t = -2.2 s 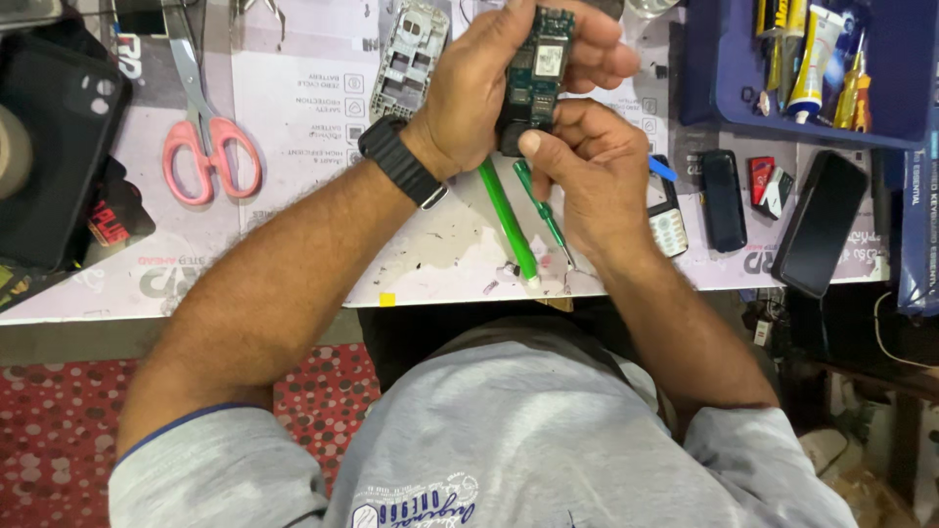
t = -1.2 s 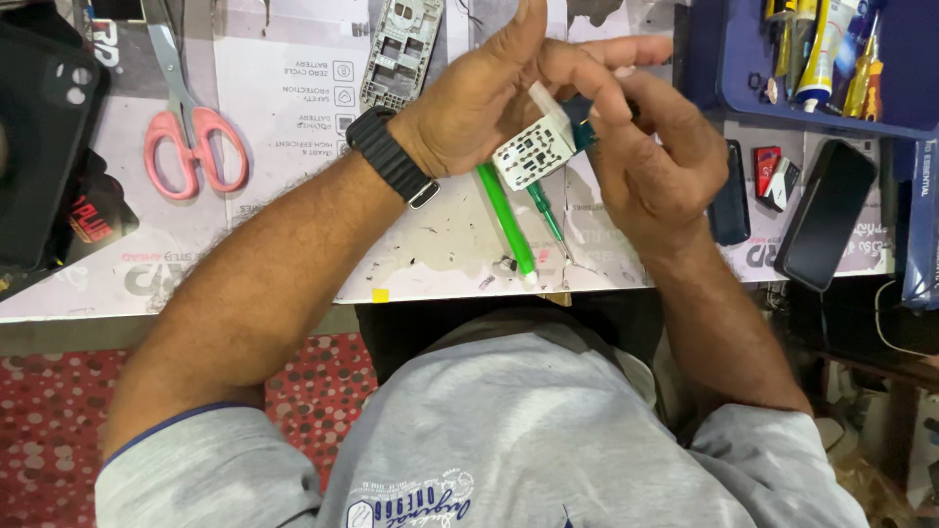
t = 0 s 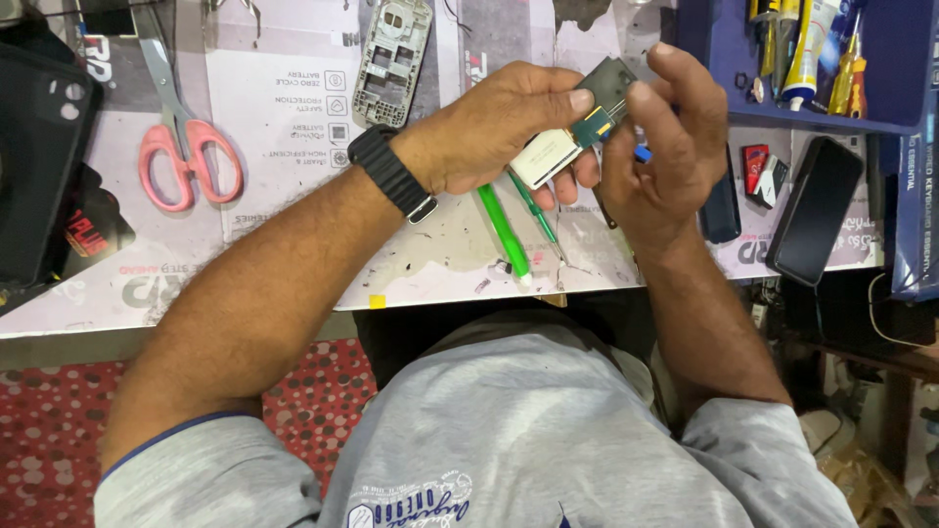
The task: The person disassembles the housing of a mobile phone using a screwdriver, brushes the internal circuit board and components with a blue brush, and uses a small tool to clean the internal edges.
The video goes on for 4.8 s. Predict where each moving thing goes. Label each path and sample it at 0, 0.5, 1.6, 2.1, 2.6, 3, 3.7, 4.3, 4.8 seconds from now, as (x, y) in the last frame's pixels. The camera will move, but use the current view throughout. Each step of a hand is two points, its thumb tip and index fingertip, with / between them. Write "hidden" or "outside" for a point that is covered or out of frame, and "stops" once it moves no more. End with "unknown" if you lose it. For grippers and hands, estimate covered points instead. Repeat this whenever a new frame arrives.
phone circuit board with screen and white keypad: (575, 125) (567, 79) (558, 104) (561, 60) (499, 22) (521, 7) stops
gray phone inner housing frame: (392, 63) (392, 63) (392, 63) (398, 58) (404, 53) (419, 16) (549, 53) (587, 38) (567, 50)
blue toothbrush: (643, 153) (643, 153) (643, 153) (643, 153) (643, 153) (609, 126) (744, 69) outside outside
left hand: (585, 93)/(606, 125) (531, 11)/(594, 79) (553, 22)/(601, 88) outside outside (402, 27)/(378, 2) (534, 91)/(539, 43) (552, 28)/(609, 33) (533, 69)/(599, 22)
right hand: (632, 111)/(635, 88) (573, 150)/(623, 110) (610, 65)/(636, 19) (610, 13)/outside outside (577, 106)/(583, 77) (628, 83)/(637, 26) (668, 48)/outside (686, 72)/(694, 31)

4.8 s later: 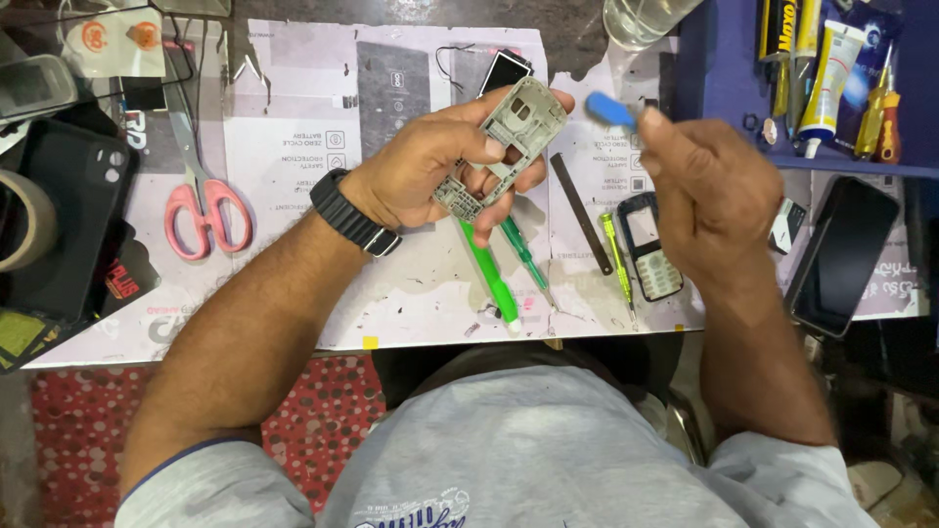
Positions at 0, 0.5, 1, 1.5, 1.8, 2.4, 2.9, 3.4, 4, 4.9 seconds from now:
gray phone inner housing frame: (502, 148) (504, 158) (503, 147) (507, 152) (502, 152) (504, 148) (508, 159) (500, 165) (491, 168) (489, 148)
blue toothbrush: (634, 122) (583, 127) (609, 130) (584, 152) (569, 162) (631, 117) (618, 123) (544, 154) (497, 164) (548, 163)
left hand: (491, 151)/(564, 99) (505, 105)/(565, 127) (470, 79)/(568, 105) (466, 68)/(567, 110) (460, 53)/(556, 117) (460, 55)/(562, 109) (450, 49)/(575, 115) (446, 49)/(572, 135) (440, 55)/(567, 137) (426, 40)/(563, 110)
right hand: (652, 145)/(643, 115) (626, 154)/(604, 128) (639, 161)/(624, 133) (614, 178)/(588, 143) (611, 157)/(579, 131) (641, 144)/(614, 122) (626, 142)/(597, 117) (598, 150)/(568, 127) (583, 158)/(548, 136) (616, 167)/(592, 133)

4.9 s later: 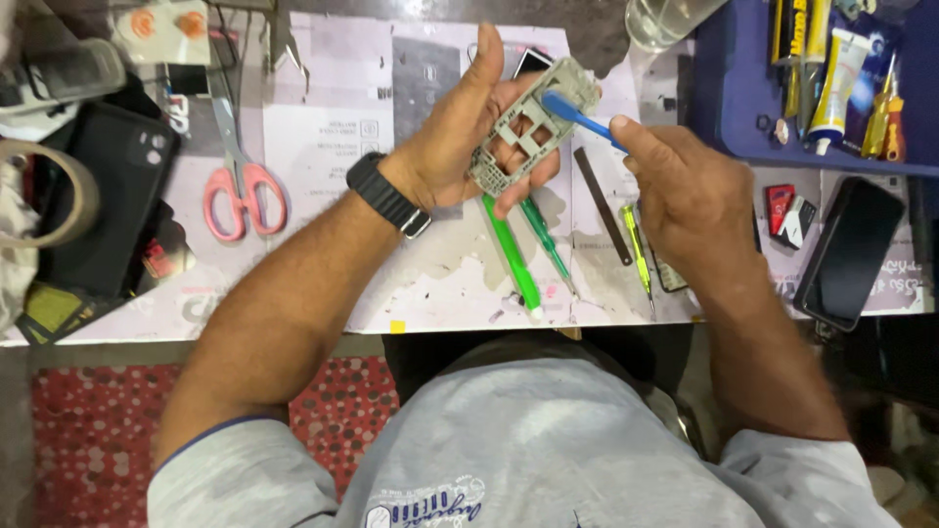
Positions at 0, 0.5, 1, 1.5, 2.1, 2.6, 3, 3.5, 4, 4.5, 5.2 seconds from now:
blue toothbrush: (602, 132) (610, 113) (634, 106) (615, 129) (601, 126) (596, 127) (621, 108) (633, 103) (625, 105) (599, 129) (600, 124)
left hand: (473, 29)/(593, 101) (490, 30)/(602, 98) (497, 34)/(598, 101) (507, 44)/(598, 92) (512, 41)/(579, 110) (507, 46)/(552, 127) (506, 49)/(551, 134) (508, 50)/(554, 138) (515, 54)/(556, 135) (523, 61)/(553, 144) (526, 66)/(576, 122)
right hand: (642, 156)/(623, 120) (650, 145)/(629, 107) (654, 145)/(636, 106) (661, 163)/(634, 124) (629, 163)/(621, 115) (625, 160)/(614, 114) (632, 148)/(625, 107) (653, 138)/(635, 98) (647, 132)/(636, 95) (634, 153)/(627, 113) (624, 156)/(617, 118)

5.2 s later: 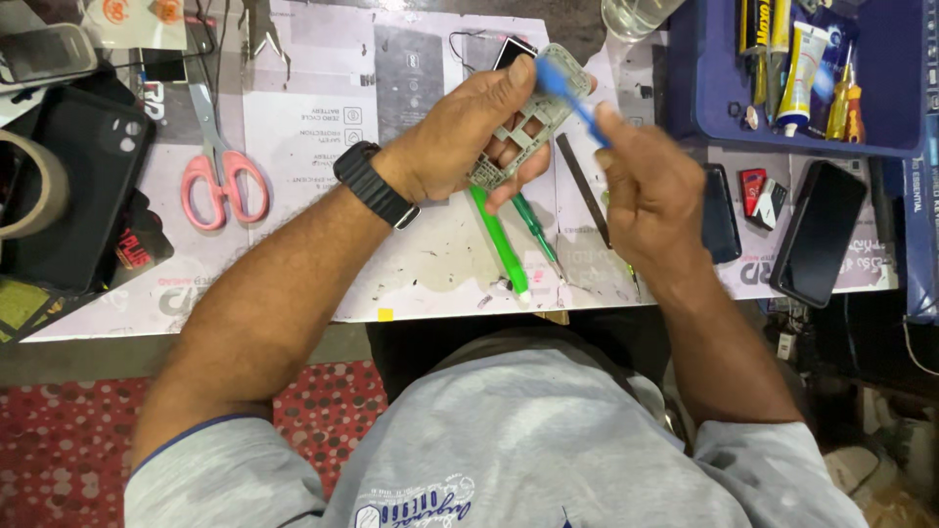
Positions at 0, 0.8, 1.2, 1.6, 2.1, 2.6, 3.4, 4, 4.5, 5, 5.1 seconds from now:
gray phone inner housing frame: (530, 119) (525, 117) (520, 108) (520, 107) (517, 103) (516, 105) (521, 130) (524, 141) (515, 128) stops
blue toothbrush: (588, 119) (591, 107) (611, 96) (708, 56) (621, 105) (625, 103) (591, 129) (612, 133) (606, 124) stops
left hand: (518, 61)/(566, 117) (517, 62)/(544, 141) (502, 50)/(543, 134) (500, 45)/(569, 110) (477, 21)/(556, 98) (482, 29)/(547, 113) (510, 50)/(531, 151) (522, 67)/(536, 162) (505, 57)/(540, 148) (509, 56)/(554, 143) (511, 59)/(552, 149)
right hand: (612, 150)/(606, 112) (615, 132)/(604, 91) (628, 125)/(626, 91) (705, 89)/(704, 55) (655, 128)/(648, 95) (658, 119)/(643, 90) (651, 122)/(622, 106) (656, 136)/(625, 118) (641, 133)/(615, 111) (635, 133)/(613, 110) (649, 121)/(621, 107)

